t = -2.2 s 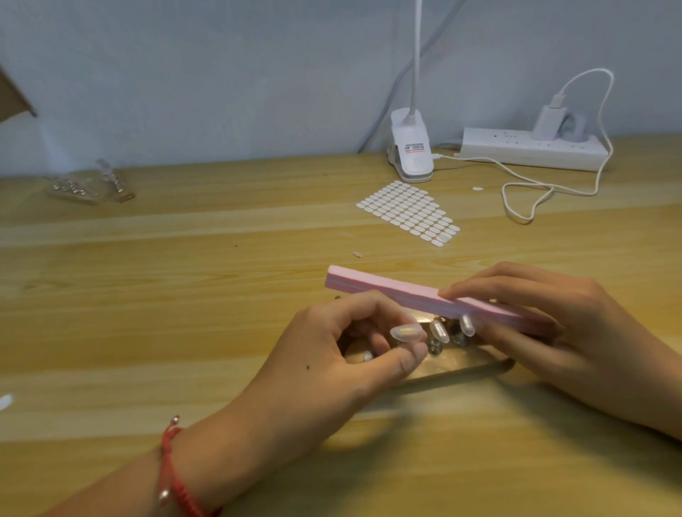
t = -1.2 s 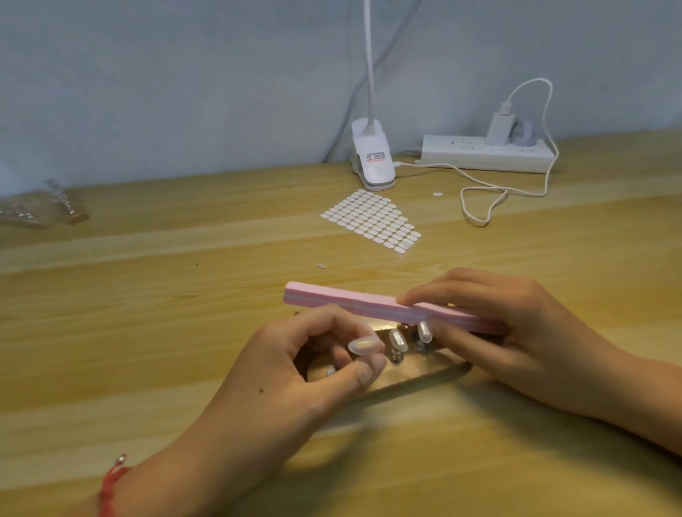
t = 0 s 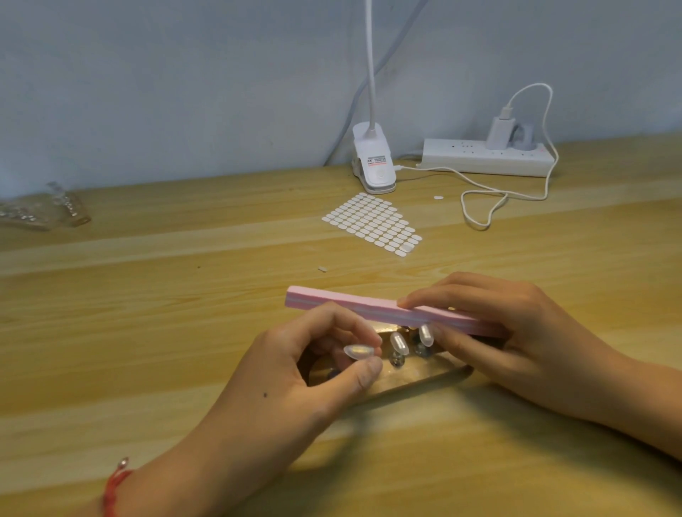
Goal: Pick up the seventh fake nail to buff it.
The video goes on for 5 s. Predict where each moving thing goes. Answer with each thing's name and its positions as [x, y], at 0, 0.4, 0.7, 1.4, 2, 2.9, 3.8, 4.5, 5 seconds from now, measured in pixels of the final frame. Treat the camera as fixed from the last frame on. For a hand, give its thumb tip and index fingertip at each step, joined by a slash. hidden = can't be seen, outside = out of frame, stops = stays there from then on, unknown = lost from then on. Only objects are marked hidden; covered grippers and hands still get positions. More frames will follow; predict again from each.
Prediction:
pink nail buffer block: [397, 312] [397, 313] [398, 312] [397, 313] [396, 313] [402, 312] [412, 286] [422, 272] [422, 274]
pearly fake nail on a metal holder: [359, 351] [360, 351] [359, 351] [359, 351] [360, 352] [360, 353] hidden [357, 337] [360, 338]
left hand: [386, 370]/[382, 355] [385, 369]/[384, 354] [386, 370]/[384, 357] [385, 372]/[383, 348] [385, 375]/[383, 349] [385, 368]/[385, 352] [378, 354]/[366, 316] [376, 355]/[355, 322] [366, 353]/[354, 331]
right hand: [431, 325]/[400, 305] [431, 325]/[400, 305] [430, 327]/[399, 307] [430, 324]/[401, 306] [432, 324]/[404, 307] [432, 325]/[399, 301] [453, 309]/[421, 280] [456, 297]/[431, 267] [455, 296]/[429, 266]

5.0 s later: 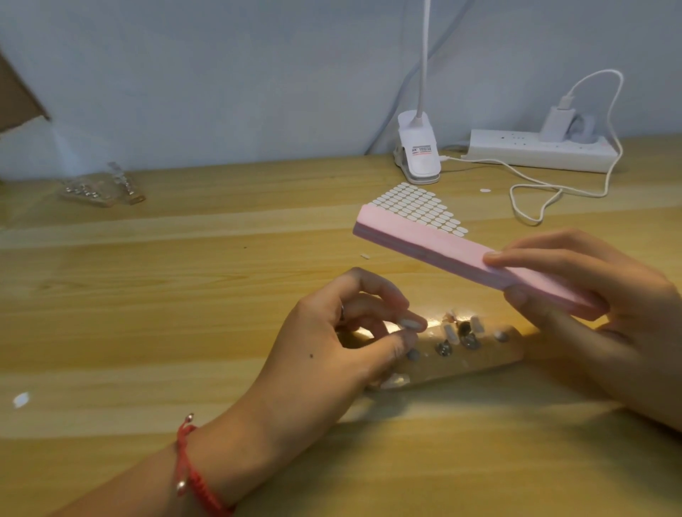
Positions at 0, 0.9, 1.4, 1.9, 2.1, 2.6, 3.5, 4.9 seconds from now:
pink nail buffer block: [477, 263] [473, 273] [467, 288] [462, 296] [461, 297] [460, 300] hidden hidden
left hand: [414, 339]/[406, 316] [419, 348]/[421, 326] [403, 368]/[432, 327] [395, 364]/[430, 331] [394, 362]/[429, 331] [395, 362]/[435, 338] unknown
right hand: [513, 289]/[486, 256] [509, 294]/[480, 266] [502, 303]/[471, 282] [493, 315]/[465, 293] stops

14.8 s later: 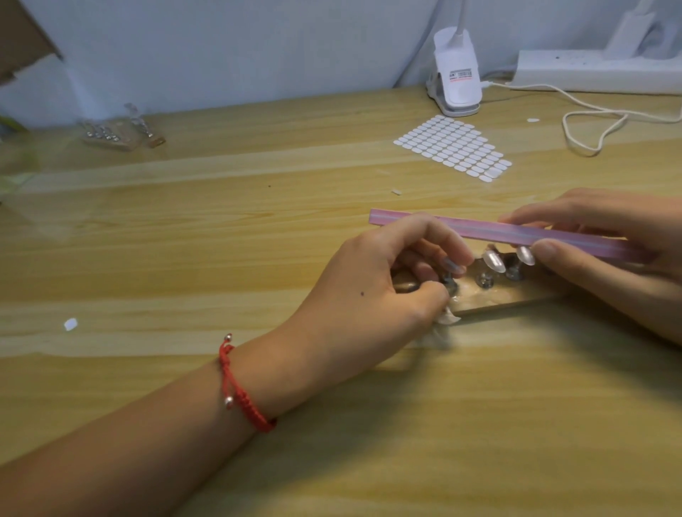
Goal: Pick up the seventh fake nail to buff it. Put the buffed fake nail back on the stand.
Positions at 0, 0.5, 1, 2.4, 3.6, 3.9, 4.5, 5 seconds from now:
pink nail buffer block: hidden hidden [506, 234] [522, 215] [530, 205] [549, 178] stops
pearly fake nail on a metal holder: hidden hidden [451, 267] [452, 266] [403, 221] [370, 212] [371, 225] hidden

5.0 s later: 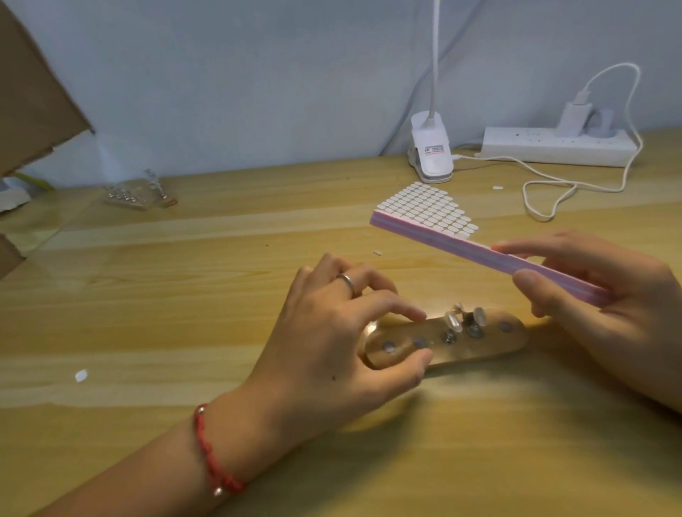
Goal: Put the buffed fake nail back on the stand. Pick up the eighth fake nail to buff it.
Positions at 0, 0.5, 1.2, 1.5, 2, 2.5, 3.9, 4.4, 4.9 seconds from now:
pink nail buffer block: [490, 257] [489, 258] [484, 262] [494, 262] [469, 285] [472, 286] [475, 280] hidden hidden
pearly fake nail on a metal holder: [453, 322] [453, 322] [447, 354] [406, 272] [430, 286] [438, 297] [407, 274] hidden hidden
oval gold nail stand base: [447, 340] [449, 341] [442, 348] stops
left hand: [439, 354]/[425, 316] [450, 368]/[426, 315] [456, 353]/[451, 348] [412, 288]/[423, 278] [440, 298]/[448, 296] [435, 298]/[453, 268] [411, 281]/[425, 274] unknown
right hand: [520, 273]/[493, 249] [521, 275]/[492, 249] [515, 276]/[489, 252] [530, 280]/[501, 255] [498, 309]/[477, 279] [504, 311]/[486, 277] [500, 300]/[474, 268] unknown

